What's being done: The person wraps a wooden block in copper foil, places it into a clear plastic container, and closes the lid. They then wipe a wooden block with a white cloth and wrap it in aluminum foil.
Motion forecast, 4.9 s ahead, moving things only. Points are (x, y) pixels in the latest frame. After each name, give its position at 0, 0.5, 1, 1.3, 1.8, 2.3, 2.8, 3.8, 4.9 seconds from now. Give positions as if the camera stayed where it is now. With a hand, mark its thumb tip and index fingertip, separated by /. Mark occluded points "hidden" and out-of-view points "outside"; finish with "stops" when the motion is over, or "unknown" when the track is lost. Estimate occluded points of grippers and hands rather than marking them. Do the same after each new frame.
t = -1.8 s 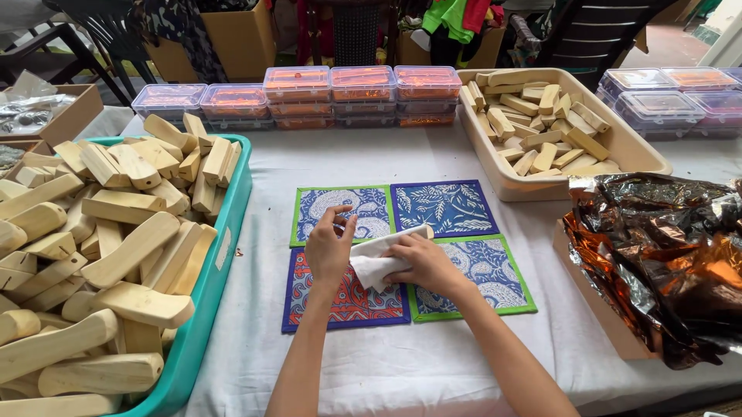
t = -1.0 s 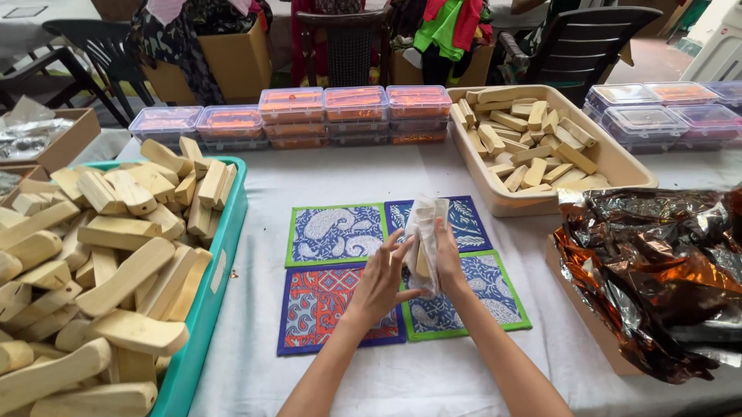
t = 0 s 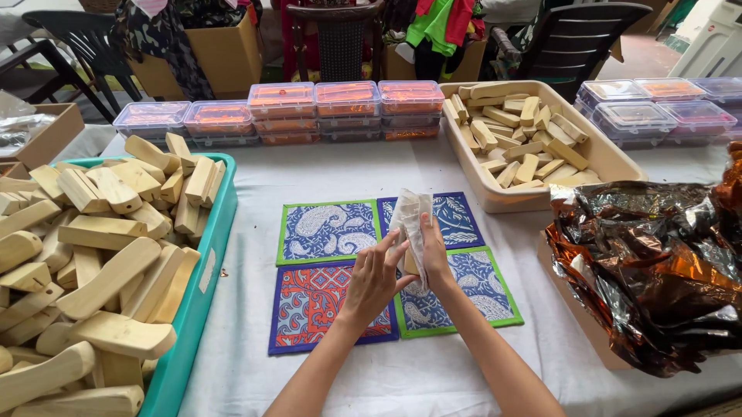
white cloth: (410, 222) (414, 224) (406, 226) (407, 226) (404, 223) (396, 238) (390, 247) (388, 245) (409, 248)
pale wooden block: (410, 253) (413, 255) (410, 255) (410, 255) (408, 253) (397, 250) (399, 257) (399, 259) (390, 242)
left hand: (416, 282)/(403, 242) (418, 283)/(400, 239) (418, 282)/(392, 233) (418, 282)/(396, 234) (418, 284)/(391, 233) (411, 272)/(374, 222) (387, 246)/(378, 222) (386, 247)/(378, 225) (395, 259)/(375, 231)
right hand: (427, 215)/(412, 213) (429, 218)/(413, 215) (419, 222)/(406, 216) (419, 223)/(407, 218) (416, 225)/(403, 221) (405, 231)/(397, 221) (394, 239)/(387, 228) (394, 239)/(388, 226) (414, 224)/(404, 226)

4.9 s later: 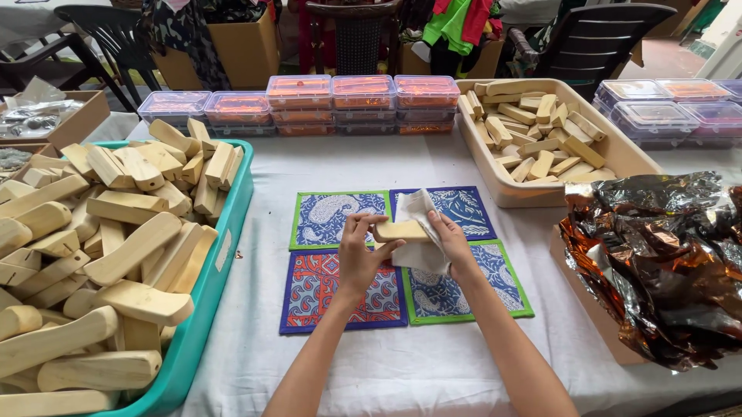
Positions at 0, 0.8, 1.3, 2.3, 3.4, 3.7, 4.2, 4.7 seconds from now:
white cloth: (421, 237) (413, 231) (423, 216) (433, 214) (412, 238) (432, 239) (432, 229) (416, 239)
pale wooden block: (402, 231) (413, 229) (413, 233) (413, 231) (388, 218) (410, 239) (432, 254) (391, 227)
left hand: (407, 246)/(388, 218) (424, 254)/(401, 213) (399, 232)/(398, 215) (415, 249)/(408, 233) (407, 247)/(367, 196) (396, 232)/(393, 215) (437, 270)/(427, 236) (404, 238)/(376, 200)
right hand: (426, 214)/(417, 216) (426, 215)/(410, 214) (432, 212)/(425, 213) (457, 207)/(443, 200) (413, 222)/(404, 222) (432, 214)/(426, 218) (445, 210)/(425, 215) (417, 222)/(410, 222)

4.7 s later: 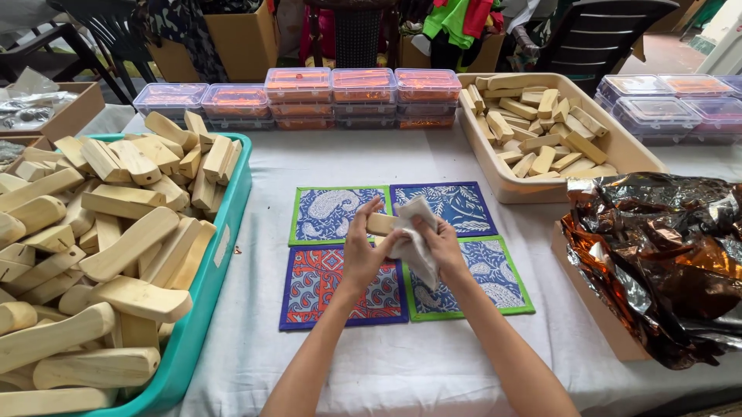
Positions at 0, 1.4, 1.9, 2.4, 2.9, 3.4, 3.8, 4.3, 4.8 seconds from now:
white cloth: (415, 237) (437, 213) (423, 233) (426, 224) (439, 209) (412, 233) (427, 230) (449, 205) (414, 235)
pale wooden block: (391, 226) (441, 250) (409, 204) (349, 210) (439, 244) (397, 207) (404, 219) (446, 254) (387, 216)
left hand: (404, 237)/(376, 198) (439, 274)/(435, 239) (410, 255)/(379, 210) (355, 213)/(336, 207) (447, 279)/(449, 253) (418, 252)/(397, 210) (398, 228)/(380, 201) (440, 271)/(437, 234) (413, 245)/(373, 203)
right hand: (417, 220)/(410, 221) (449, 206)/(440, 209) (432, 211)/(423, 213) (435, 211)/(425, 211) (451, 209)/(439, 210) (418, 219)/(407, 216) (428, 214)/(421, 217) (456, 205)/(448, 208) (414, 224)/(406, 225)

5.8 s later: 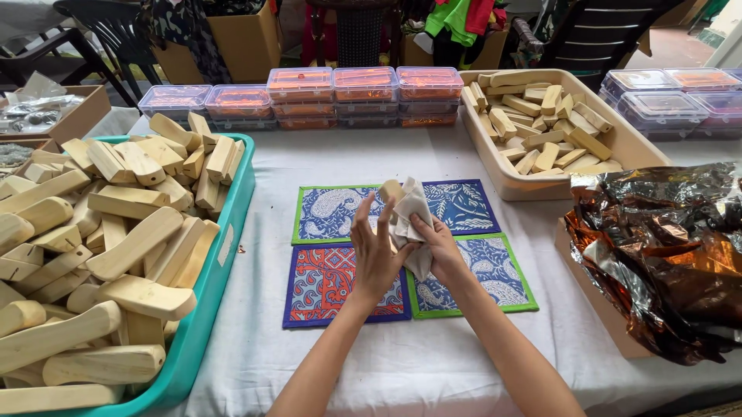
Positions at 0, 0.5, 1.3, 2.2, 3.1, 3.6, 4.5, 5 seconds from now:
white cloth: (412, 224) (456, 203) (407, 224) (404, 225) (434, 211) (440, 210) (432, 210) (422, 215)
pale wooden block: (395, 197) (438, 233) (384, 218) (389, 202) (410, 239) stops
pale wooden block: (395, 244) (395, 244) (395, 244) hidden (394, 254) (394, 264) (414, 220) (412, 240)
left hand: (420, 247)/(391, 199) (425, 253)/(420, 221) (412, 247)/(376, 195) (414, 247)/(380, 201) (414, 272)/(406, 243) (405, 272)/(398, 250) (429, 258)/(399, 205) (412, 252)/(405, 224)
right hand: (418, 215)/(409, 213) (461, 200)/(454, 203) (411, 222)/(406, 218) (416, 217)/(406, 215) (438, 214)/(444, 201) (471, 195)/(451, 191) (434, 209)/(418, 205) (427, 213)/(421, 219)

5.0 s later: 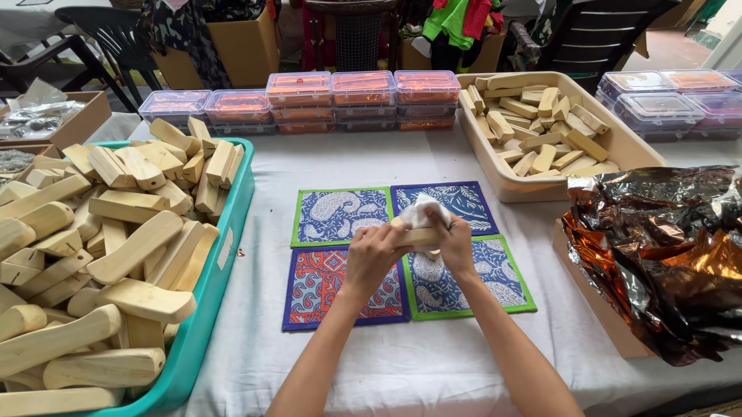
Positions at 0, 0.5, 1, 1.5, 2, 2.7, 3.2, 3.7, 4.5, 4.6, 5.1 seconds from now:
white cloth: (424, 213) (501, 192) (528, 208) stops
pale wooden block: (419, 242) (419, 242) (419, 242) (419, 242) (405, 233) (434, 203) (434, 212) (422, 209) (403, 252) (407, 250) (429, 246)
pale wooden block: (415, 236) (391, 212) (392, 214) (388, 212) (366, 211) (368, 207) (363, 214) (374, 218) (388, 231) (398, 227) (421, 236)
left hand: (413, 251)/(406, 223) (391, 226)/(377, 212) (390, 229)/(378, 213) (387, 224)/(373, 213) (353, 212)/(363, 214) (356, 210)/(373, 206) (370, 212)/(331, 196) (355, 211)/(361, 219) (353, 221)/(382, 224) (378, 223)/(391, 229) (416, 241)/(416, 247)
right hand: (428, 213)/(422, 219) (510, 195)/(513, 189) (494, 217)/(515, 210) (481, 206)/(504, 189) (400, 250)/(406, 219) (448, 201)/(434, 193) (435, 214)/(449, 202) (440, 204)/(424, 210) (397, 246)/(396, 214) (400, 242)/(402, 214) (446, 205)/(424, 204)

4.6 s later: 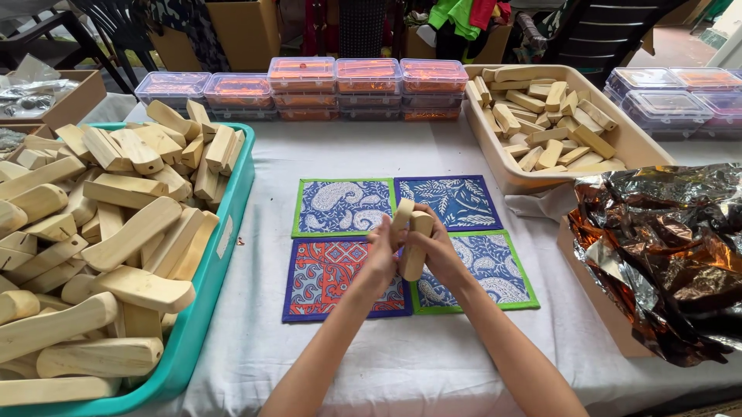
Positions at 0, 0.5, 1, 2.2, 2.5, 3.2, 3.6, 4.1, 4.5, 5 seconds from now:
pale wooden block: (415, 246) (436, 241) (437, 242) (412, 241) stops
pale wooden block: (401, 221) (425, 231) (424, 240) (412, 231) stops
left hand: (381, 217)/(394, 223) (420, 236)/(419, 242) (429, 245)/(427, 246) (385, 247)/(390, 222) (384, 247)/(387, 224) (382, 246)/(387, 223) (387, 246)/(388, 220) (396, 252)/(383, 206) (391, 247)/(387, 218) (393, 248)/(382, 212)
right hand: (404, 237)/(407, 208) (451, 200)/(429, 198) (429, 211)/(424, 196) (426, 252)/(420, 224) (428, 250)/(422, 219) (427, 247)/(422, 220) (428, 247)/(423, 218) (426, 241)/(438, 195) (499, 186)/(533, 154) (660, 180)/(707, 156)

